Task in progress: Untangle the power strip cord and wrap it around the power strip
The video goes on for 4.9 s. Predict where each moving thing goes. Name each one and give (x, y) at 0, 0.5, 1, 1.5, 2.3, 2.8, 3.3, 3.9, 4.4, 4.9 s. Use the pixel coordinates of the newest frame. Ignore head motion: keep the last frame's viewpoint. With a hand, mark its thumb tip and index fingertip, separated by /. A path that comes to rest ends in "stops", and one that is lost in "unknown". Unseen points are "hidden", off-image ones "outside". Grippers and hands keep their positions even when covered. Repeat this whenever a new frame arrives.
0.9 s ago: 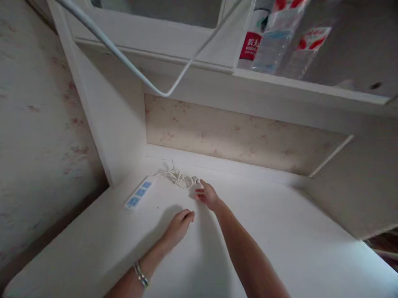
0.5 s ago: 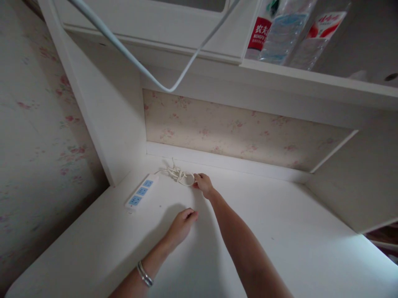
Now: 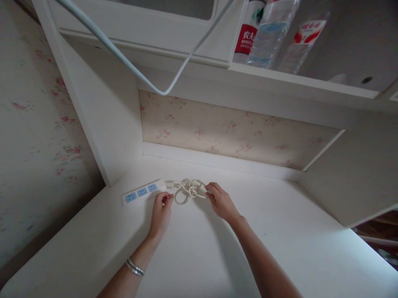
white power strip with blue sockets and cord: (142, 192) (144, 196) (144, 196) (145, 202) (142, 208) (140, 208) (141, 208) (141, 208) (138, 207) (136, 206)
left hand: (172, 195)/(171, 196) (183, 203)/(175, 189) (180, 199)/(182, 203) (199, 223)/(198, 210) (199, 220)/(196, 227) (196, 218)/(199, 223) (195, 217)/(199, 216) (194, 217)/(199, 214) (200, 223)/(196, 219) (194, 213)/(191, 213)
right hand: (210, 194)/(204, 188) (214, 218)/(202, 213) (220, 211)/(216, 205) unknown

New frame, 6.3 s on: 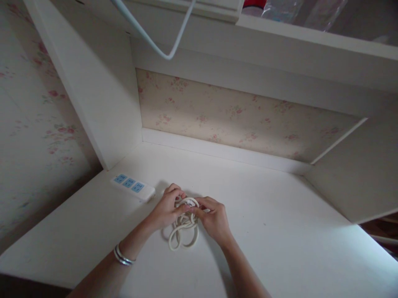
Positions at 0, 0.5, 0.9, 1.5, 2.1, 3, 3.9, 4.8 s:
left hand: (189, 205)/(185, 201) (185, 198)/(183, 193) (179, 194)/(181, 192) (184, 202)/(190, 198) (187, 206)/(191, 193) (191, 207)/(183, 217) (186, 217)/(184, 227) (189, 200)/(188, 205)
right hand: (191, 208)/(189, 204) (195, 203)/(198, 205) (202, 195)/(203, 193) (218, 190)/(214, 189) (208, 203)/(210, 212) (205, 201)/(203, 208) (206, 200)/(205, 202) (195, 203)/(193, 208)

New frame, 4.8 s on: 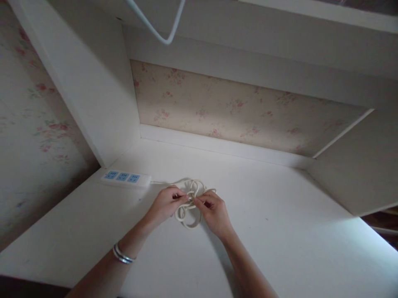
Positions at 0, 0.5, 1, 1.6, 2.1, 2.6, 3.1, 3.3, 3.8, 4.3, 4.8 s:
white power strip with blue sockets and cord: (124, 177) (122, 177) (124, 176) (122, 176) (118, 177) (117, 177) (107, 177) stops
left hand: (190, 196)/(188, 201) (178, 200)/(187, 189) (185, 195)/(190, 189) (187, 195)/(190, 191) (193, 204)/(195, 198) (190, 201)/(192, 186) (190, 209)/(191, 191) (190, 207)/(191, 194) (189, 204)/(190, 195) (189, 201)/(186, 198) (190, 201)/(188, 202)
right hand: (196, 199)/(194, 204) (202, 197)/(199, 197) (203, 197)/(199, 196) (201, 198)/(195, 196) (200, 202)/(194, 199) (200, 196)/(194, 193) (197, 206)/(190, 196) (196, 210)/(192, 195) (195, 207)/(195, 194) (196, 201)/(196, 201) (195, 203)/(197, 205)

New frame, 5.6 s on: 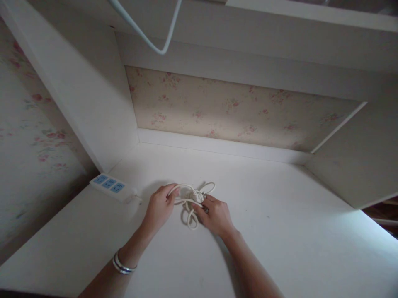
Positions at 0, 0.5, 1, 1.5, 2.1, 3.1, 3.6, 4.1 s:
white power strip with blue sockets and cord: (110, 185) (121, 184) (136, 181) (142, 180) (143, 179) (140, 178) (136, 177) (136, 177)
left hand: (178, 189)/(179, 186) (176, 189)/(178, 188) (178, 198)/(181, 200) (174, 200)/(181, 202) (186, 216)/(195, 222) (189, 199)/(186, 185) (172, 182)/(173, 180) (180, 190)/(183, 187)
right hand: (196, 204)/(197, 205) (206, 191)/(207, 204) unknown

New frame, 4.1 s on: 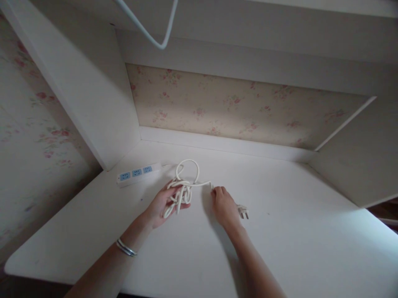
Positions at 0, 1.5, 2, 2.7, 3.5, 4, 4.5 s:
white power strip with blue sockets and cord: (137, 173) (135, 173) (135, 172) (134, 173) (128, 172) stops
right hand: (214, 193)/(213, 195) (212, 191)/(210, 191) (200, 197)/(199, 196) (213, 190)/(217, 182) (218, 185)/(214, 180) (217, 191)/(209, 181) (216, 193)/(206, 183)

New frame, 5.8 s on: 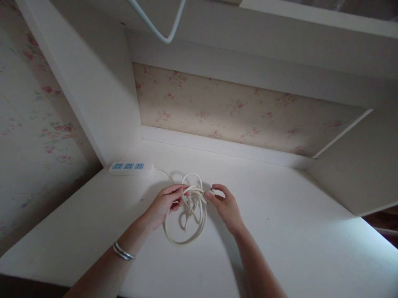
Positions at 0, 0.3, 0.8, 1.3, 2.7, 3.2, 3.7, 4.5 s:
white power strip with blue sockets and cord: (130, 167) (130, 167) (129, 167) (128, 168) (130, 177) (137, 182) (136, 183) (134, 186)
left hand: (186, 190)/(190, 188) (184, 190)/(189, 187) (189, 194)/(191, 195) (190, 197)/(192, 197) (193, 198)/(195, 194) (177, 181)/(177, 190) (183, 189)/(183, 191) (180, 185)/(180, 182)
right hand: (208, 193)/(212, 187) (214, 192)/(218, 183) (207, 199)/(210, 196) (203, 201)/(208, 204) (199, 205)/(198, 193) (213, 190)/(210, 189) (208, 192)/(209, 179) (180, 229)/(182, 230)

